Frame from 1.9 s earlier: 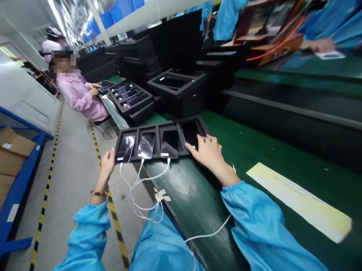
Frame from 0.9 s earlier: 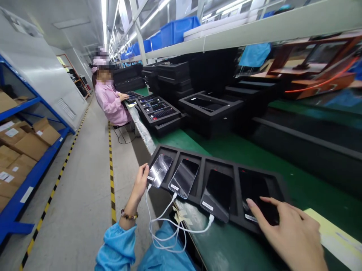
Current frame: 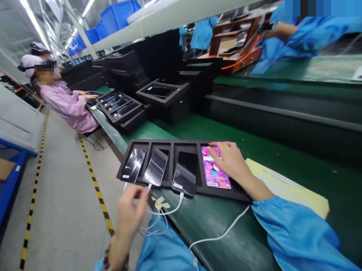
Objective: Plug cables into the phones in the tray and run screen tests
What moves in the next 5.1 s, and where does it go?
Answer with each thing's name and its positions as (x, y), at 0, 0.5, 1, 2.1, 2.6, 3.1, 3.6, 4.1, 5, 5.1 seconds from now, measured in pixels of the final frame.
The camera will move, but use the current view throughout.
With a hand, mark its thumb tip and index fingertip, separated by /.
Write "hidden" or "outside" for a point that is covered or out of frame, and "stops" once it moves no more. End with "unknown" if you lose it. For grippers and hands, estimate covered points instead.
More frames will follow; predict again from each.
smartphone: (215, 167) (219, 167) (222, 166) (222, 185) (225, 188) (220, 174) (223, 175) (225, 176) stops
white charging cable: (164, 214) (174, 217) (183, 215) (185, 217) (187, 218) (188, 216) (206, 226) (225, 231) (224, 227) (224, 228)
left hand: (148, 190)/(145, 193) (188, 192)/(186, 196) (184, 192)/(191, 195) (197, 192)/(191, 195) (198, 192)/(189, 195) (198, 190)/(190, 197) (221, 202)/(217, 208) (234, 200)/(228, 205) (239, 200)/(232, 211) (239, 199)/(232, 210)
right hand: (208, 148)/(208, 148) (207, 158)/(215, 149) (210, 151)/(216, 145) (210, 160)/(206, 156) (209, 164)/(210, 157) (210, 159)/(204, 150) (210, 169)/(204, 151) (210, 170)/(204, 152) (211, 175)/(205, 149) (211, 176)/(204, 149)

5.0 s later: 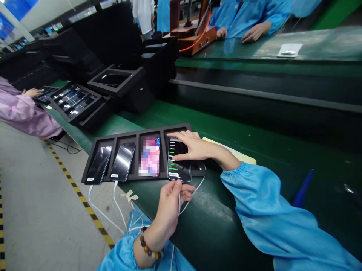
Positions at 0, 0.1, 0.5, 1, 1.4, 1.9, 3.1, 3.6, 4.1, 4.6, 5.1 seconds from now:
white charging cable: (179, 205) (179, 205) (161, 216) stops
left hand: (186, 178)/(187, 188) (186, 178)/(187, 187) (149, 180)/(149, 176) (130, 163)/(121, 149) (130, 155)/(128, 143) unknown
right hand: (171, 159)/(166, 136) (171, 160)/(166, 135) (170, 152)/(169, 132) (170, 145)/(170, 130) (172, 142)/(170, 130) (173, 141)/(169, 130) (170, 142)/(168, 134) (136, 166)/(131, 161) (154, 139)/(154, 131) (160, 140)/(161, 132) (155, 146)/(157, 138)

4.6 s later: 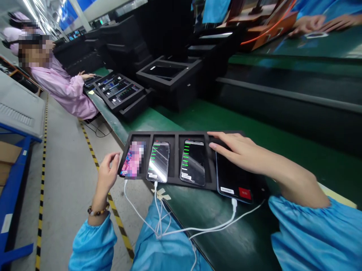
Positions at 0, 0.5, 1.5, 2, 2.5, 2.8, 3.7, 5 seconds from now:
white charging cable: (158, 209) (158, 209) (159, 214) (165, 219) hidden hidden (201, 263) (201, 263)
white charging cable: (139, 213) (139, 213) (155, 218) (160, 225) hidden hidden (193, 265) (193, 265)
left hand: (118, 155)/(120, 156) (121, 169)/(117, 169) (161, 185)/(160, 188) (159, 183)/(151, 193) unknown
right hand: (210, 145)/(205, 135) (205, 150)/(201, 140) (199, 150)/(195, 142) (203, 147)/(198, 138) (278, 152)/(255, 132) (280, 168)/(261, 151) (204, 161)/(195, 152) (215, 159)/(203, 148)

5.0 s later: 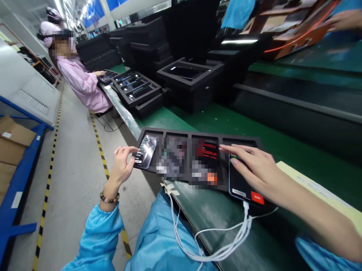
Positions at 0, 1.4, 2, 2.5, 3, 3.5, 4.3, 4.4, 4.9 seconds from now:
white charging cable: (221, 250) (221, 250) (232, 244) (241, 249) (244, 247) (219, 267) stops
white charging cable: (206, 258) (206, 258) (221, 257) (228, 262) (226, 268) (216, 267) (201, 264) stops
white charging cable: (198, 259) (198, 259) (213, 260) (221, 266) (219, 269) (208, 266) (193, 262) stops
left hand: (133, 157)/(139, 152) (201, 207)/(204, 210) (272, 208)/(267, 215) (276, 207)/(258, 211) (272, 205)/(256, 211) (287, 233)/(283, 240) (131, 157)/(127, 155) (133, 157)/(130, 155) (135, 157)/(131, 154)
right hand: (231, 159)/(218, 148) (251, 153)/(243, 147) (244, 161)/(240, 148) (242, 161)/(239, 148) (244, 160)/(240, 148) (244, 157)/(235, 145) (258, 160)/(253, 149) (250, 168)/(250, 150) (245, 178)/(247, 149)

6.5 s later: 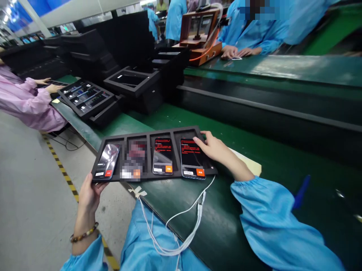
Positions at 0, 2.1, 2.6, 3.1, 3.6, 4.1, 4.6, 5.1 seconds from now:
black foam phone tray: (149, 156) hidden hidden (200, 156) (203, 156) (216, 170) stops
smartphone: (192, 159) hidden hidden (267, 184) (263, 175) (281, 180) stops
smartphone: (163, 156) hidden hidden (219, 162) (221, 165) (230, 162) stops
smartphone: (134, 160) hidden hidden (184, 152) (185, 153) (198, 172) stops
smartphone: (106, 162) hidden hidden (159, 141) (161, 140) (165, 165) (165, 166) (166, 170)
white audio jack cable: (189, 209) hidden (153, 191) (159, 211) (148, 198) (150, 216) (152, 224) (154, 223)

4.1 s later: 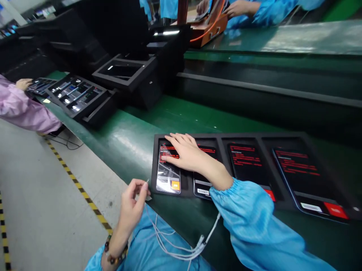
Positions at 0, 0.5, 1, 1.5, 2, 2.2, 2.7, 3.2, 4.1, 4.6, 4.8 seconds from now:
smartphone: (169, 168) (169, 169) (170, 174) (176, 174) stops
white audio jack cable: (156, 224) (158, 232) (161, 234) (165, 237) (168, 236) (168, 235) (167, 236) (165, 238) (164, 235) stops
left hand: (148, 184)/(148, 189) (164, 196)/(159, 203) (167, 199)/(162, 204) (175, 200)/(167, 208) (177, 200)/(178, 205) (176, 200)/(176, 209) (172, 199)/(174, 210) (170, 199)/(174, 210) (166, 205)/(169, 187) (162, 201)/(161, 192) (168, 203)/(165, 210)
right hand: (162, 157)/(166, 137) (160, 155)/(162, 144) (161, 158)/(163, 150) (163, 172)/(162, 147) (171, 169)/(168, 143) (174, 160)/(170, 146) (181, 155)/(178, 148) (179, 159)/(176, 148) (202, 147)/(201, 139) (203, 147)/(199, 143) (201, 147)/(197, 144)

